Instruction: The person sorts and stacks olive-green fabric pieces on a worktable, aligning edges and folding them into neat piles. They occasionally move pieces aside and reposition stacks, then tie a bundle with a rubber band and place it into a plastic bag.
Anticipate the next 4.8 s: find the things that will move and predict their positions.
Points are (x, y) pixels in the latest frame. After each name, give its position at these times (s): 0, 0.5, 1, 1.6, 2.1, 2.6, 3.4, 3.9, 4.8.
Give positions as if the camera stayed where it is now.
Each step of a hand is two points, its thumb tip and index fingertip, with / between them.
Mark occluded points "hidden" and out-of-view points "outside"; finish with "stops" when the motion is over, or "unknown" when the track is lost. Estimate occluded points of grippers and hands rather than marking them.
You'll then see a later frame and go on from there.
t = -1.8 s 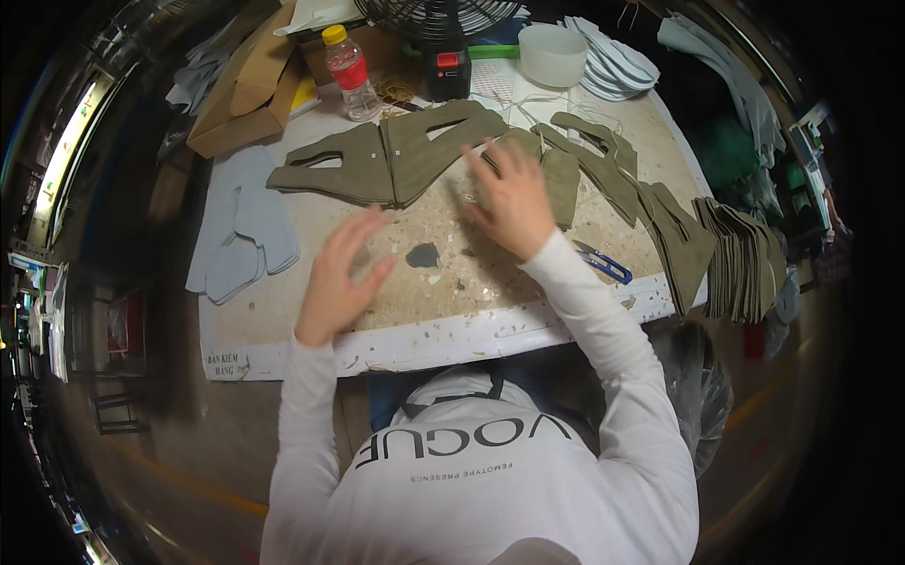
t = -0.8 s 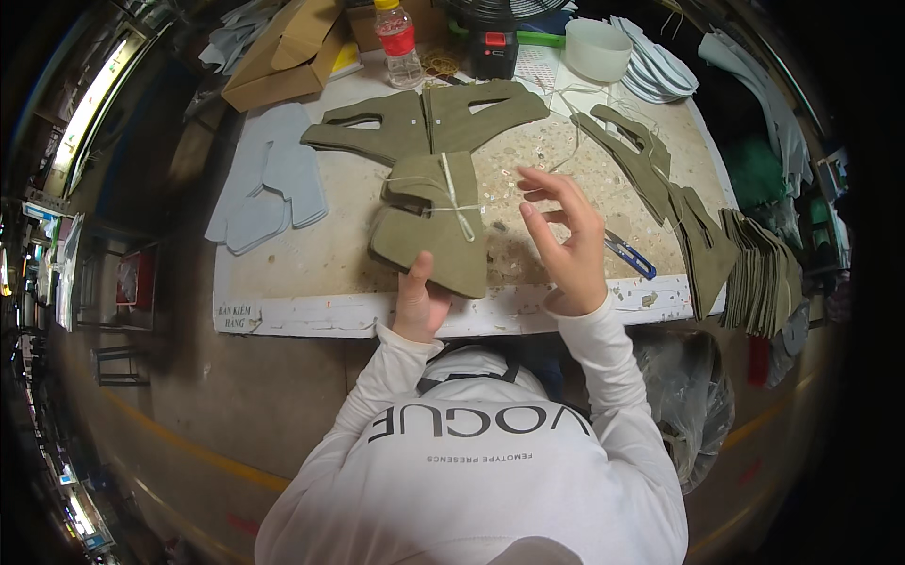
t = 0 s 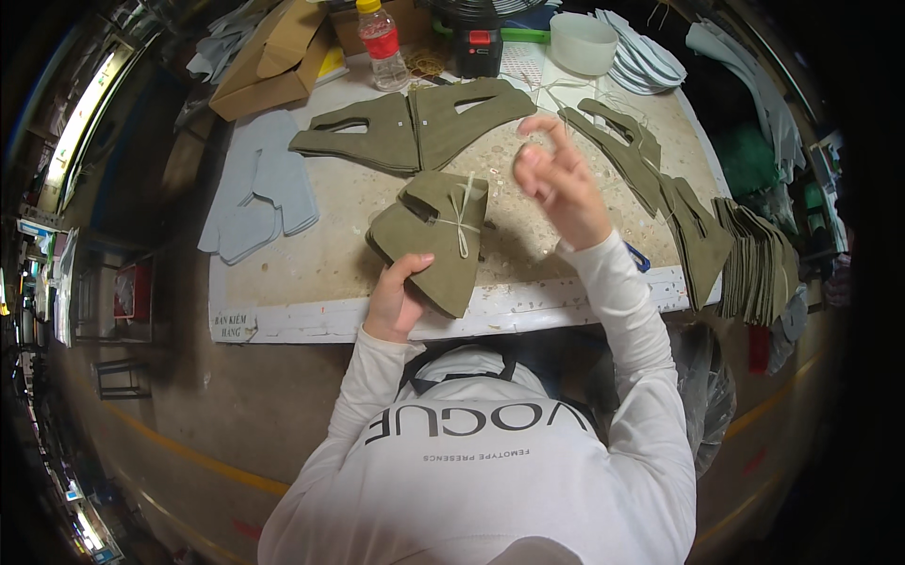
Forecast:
stack of short olive fabric pieces: (430, 240) (430, 245) (431, 239) (419, 248) (446, 244) (447, 237) (274, 228) (253, 204) (265, 213)
stack of short olive fabric pieces: hidden hidden hidden hidden hidden hidden (512, 250) (292, 166) (328, 192)
pale tie string: (461, 223) (464, 230) (469, 227) (600, 118) (623, 134) (623, 134) hidden hidden hidden
left hand: (423, 256)/(430, 229) (426, 264)/(438, 238) (429, 264)/(435, 232) (405, 267)/(418, 238) (415, 259)/(434, 230) (430, 266)/(434, 238) (246, 248)/(239, 216) (234, 221)/(232, 206) (408, 167)/(405, 152)
right hand: (512, 162)/(500, 136) (474, 231)/(487, 231) (474, 233)/(490, 223) (632, 98)/(621, 99) (604, 177)/(619, 140) (471, 266)/(472, 220) (535, 259)/(522, 235) (323, 190)/(311, 161) (437, 172)/(435, 155)

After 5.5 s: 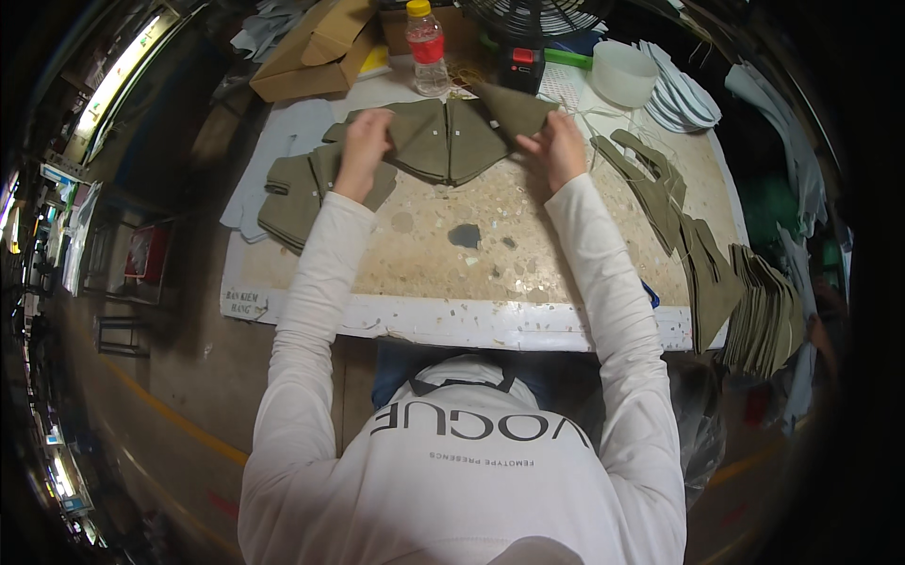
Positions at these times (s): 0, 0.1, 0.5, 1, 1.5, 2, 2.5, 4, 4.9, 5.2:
blue thread snips: (651, 294) (651, 294) (651, 294) (651, 294) (618, 279) (673, 296) stops
long forked olive fabric piece: (409, 136) (372, 110) (394, 177) (468, 253) (469, 255) stops
long forked olive fabric piece: (515, 113) (544, 98) (598, 133) (539, 254) (535, 254) (533, 254) (534, 250) (585, 240) stops
short notched olive fabric piece: hidden hidden hidden hidden hidden hidden (292, 188) (547, 263) (549, 247) (550, 243)
short notched olive fabric piece: hidden hidden hidden hidden hidden hidden (355, 186) (355, 186) (367, 184) (309, 126)
left hand: (388, 116)/(394, 118) (340, 88)/(346, 89) (437, 196)/(439, 195) (491, 324)/(495, 315) (517, 333)/(526, 312) (520, 341)/(535, 317) (341, 205)/(333, 194) (277, 204)/(254, 188) (374, 158)/(354, 157) (297, 114)/(272, 102)
right hand: (550, 109)/(542, 109) (586, 92)/(580, 90) (610, 164)/(609, 151) (528, 324)/(525, 310) (617, 296)/(624, 279) (536, 273)/(537, 228) (464, 304)/(457, 256) (564, 234)/(553, 221) (562, 271)/(567, 242) (563, 270)/(572, 240)

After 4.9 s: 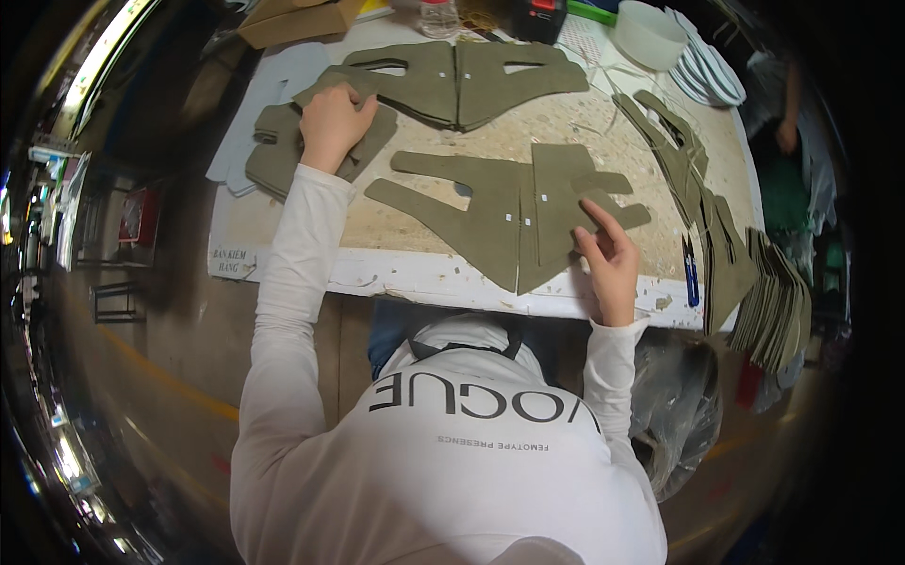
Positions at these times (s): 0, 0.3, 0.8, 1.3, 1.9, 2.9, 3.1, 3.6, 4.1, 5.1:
long forked olive fabric piece: (481, 215) (481, 215) (481, 215) (481, 215) (418, 184) (482, 215) (540, 233) (515, 239) (486, 223) hidden
long forked olive fabric piece: (601, 201) (601, 201) (601, 201) (601, 201) (601, 203) (418, 205) (430, 216) (452, 217) (448, 230) (648, 217)
short notched olive fabric piece: (563, 205) (564, 200) (549, 209) (544, 220) (546, 207) (384, 210) (393, 214) (422, 222) (423, 226) (584, 216)
short notched olive fabric piece: (365, 130) (301, 68) (490, 194) (488, 215) (489, 211) (501, 228) (595, 232) (580, 218) (540, 230) hidden
left hand: (373, 102)/(351, 101) (287, 56)/(259, 46) (484, 238)/(481, 206) (463, 255)/(460, 219) (476, 224)/(475, 202) (372, 220)/(374, 177) (383, 226)/(389, 180) (396, 217)/(393, 180) (400, 227)/(410, 190) (530, 226)/(571, 160)
right hand: (576, 231)/(582, 201) (577, 231)/(587, 199) (559, 252)/(577, 211) (555, 267)/(574, 222) (545, 275)/(548, 239) (500, 237)/(515, 173) (614, 252)/(616, 188) (611, 252)/(607, 169) (564, 237)/(557, 198) (633, 260)/(639, 233)

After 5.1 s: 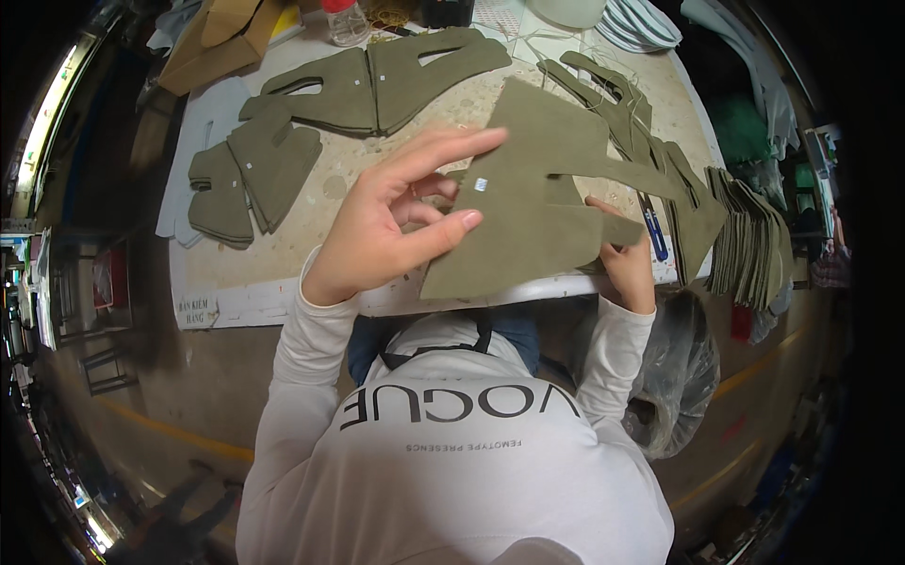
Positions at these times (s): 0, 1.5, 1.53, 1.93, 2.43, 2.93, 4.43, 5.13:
long forked olive fabric piece: hidden (439, 228) (436, 224) (422, 220) (418, 223) (415, 227) (200, 276) (194, 281)
left hand: (461, 221)/(490, 144) (410, 250)/(413, 206) (407, 249)/(409, 205) (397, 234)/(378, 220) (398, 236)/(374, 225) (383, 240)/(387, 192) (176, 243)/(158, 239) (361, 125)/(358, 107)
right hand: (591, 226)/(591, 197) (482, 199)/(467, 159) (486, 194)/(473, 157) (454, 224)/(453, 205) (443, 231)/(446, 214) (483, 202)/(473, 193) (474, 95)/(462, 90) (403, 108)/(405, 101)

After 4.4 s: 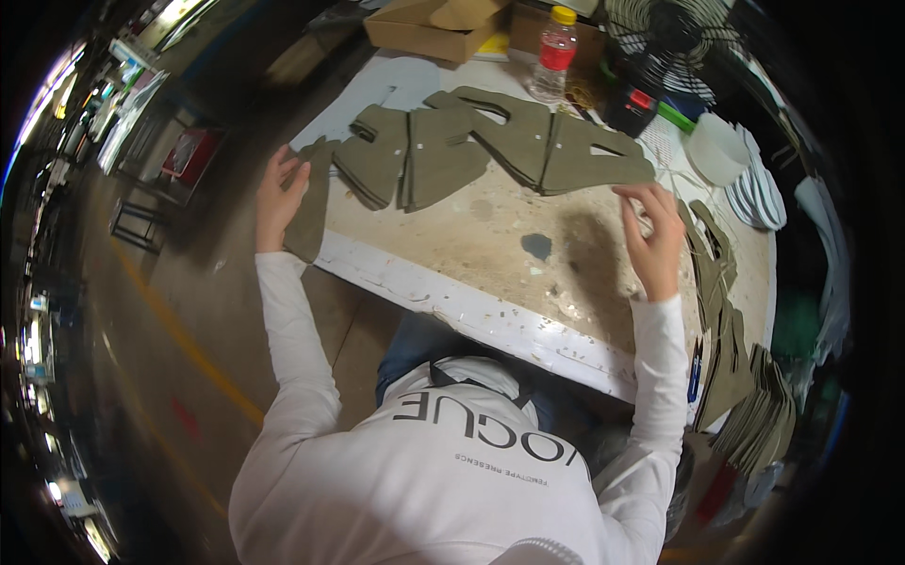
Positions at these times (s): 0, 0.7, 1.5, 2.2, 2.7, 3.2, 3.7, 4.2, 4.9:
long forked olive fabric piece: (519, 137) (520, 125) (535, 263) (535, 289) (533, 272) stops
long forked olive fabric piece: (577, 153) (584, 144) (611, 281) (595, 308) (600, 296) (605, 302) (607, 292) (612, 293) (616, 306)
left hand: (307, 164)/(288, 149) (521, 172)/(525, 156) (526, 328)/(534, 321) (521, 298)/(543, 254) (545, 369)/(578, 333) (547, 357)/(572, 299) (541, 363)/(577, 307) stops
right hand: (624, 203)/(619, 194) (561, 179)/(565, 174) (582, 333)/(588, 323) (632, 318)/(642, 298) (649, 313)/(660, 303) (605, 344)/(634, 309) (545, 367)/(568, 328) (561, 353)/(586, 320) (639, 335)/(664, 317)

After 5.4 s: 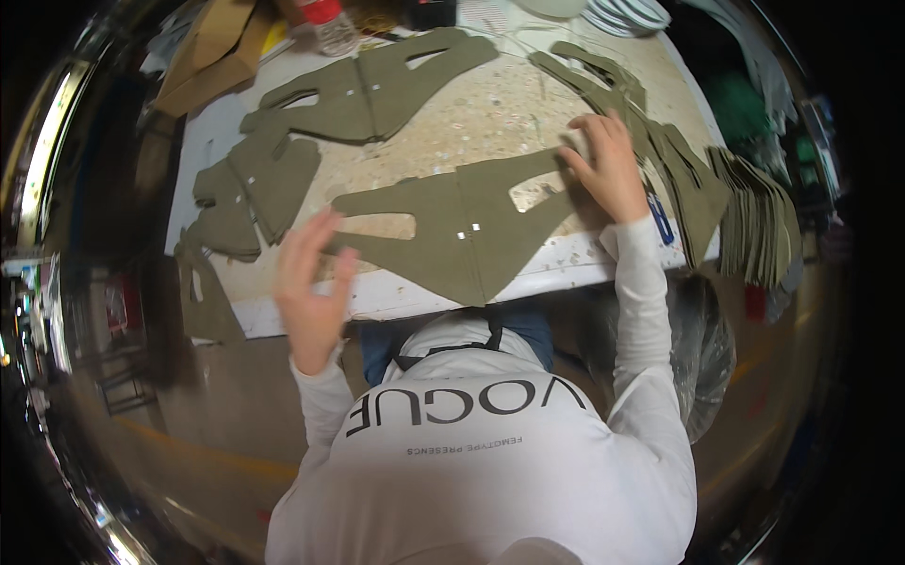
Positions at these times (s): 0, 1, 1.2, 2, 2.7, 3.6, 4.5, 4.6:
long forked olive fabric piece: (499, 219) (469, 224) (469, 224) (469, 224) (469, 224) (547, 183) (485, 237) (453, 230)
short notched olive fabric piece: (225, 209) (289, 193) (362, 235) (568, 184) (494, 204) (494, 220) (488, 227) (461, 229)
short notched olive fabric piece: (277, 179) (277, 179) (277, 179) (244, 244) (413, 206) (440, 229) (406, 201) (406, 201)
left hand: (352, 257)/(336, 222) (295, 206)/(291, 199) (314, 229)/(310, 231) (205, 209)/(200, 205) (431, 269)/(443, 248) (456, 304)/(465, 288) (470, 252)/(479, 207) (430, 255)/(441, 206)
right hand: (559, 155)/(570, 135) (479, 215)/(471, 166) (442, 210)/(438, 160) (577, 156)/(563, 128) (522, 252)/(527, 205) (510, 276)/(521, 232) (492, 301)/(486, 278) (515, 270)/(506, 251)

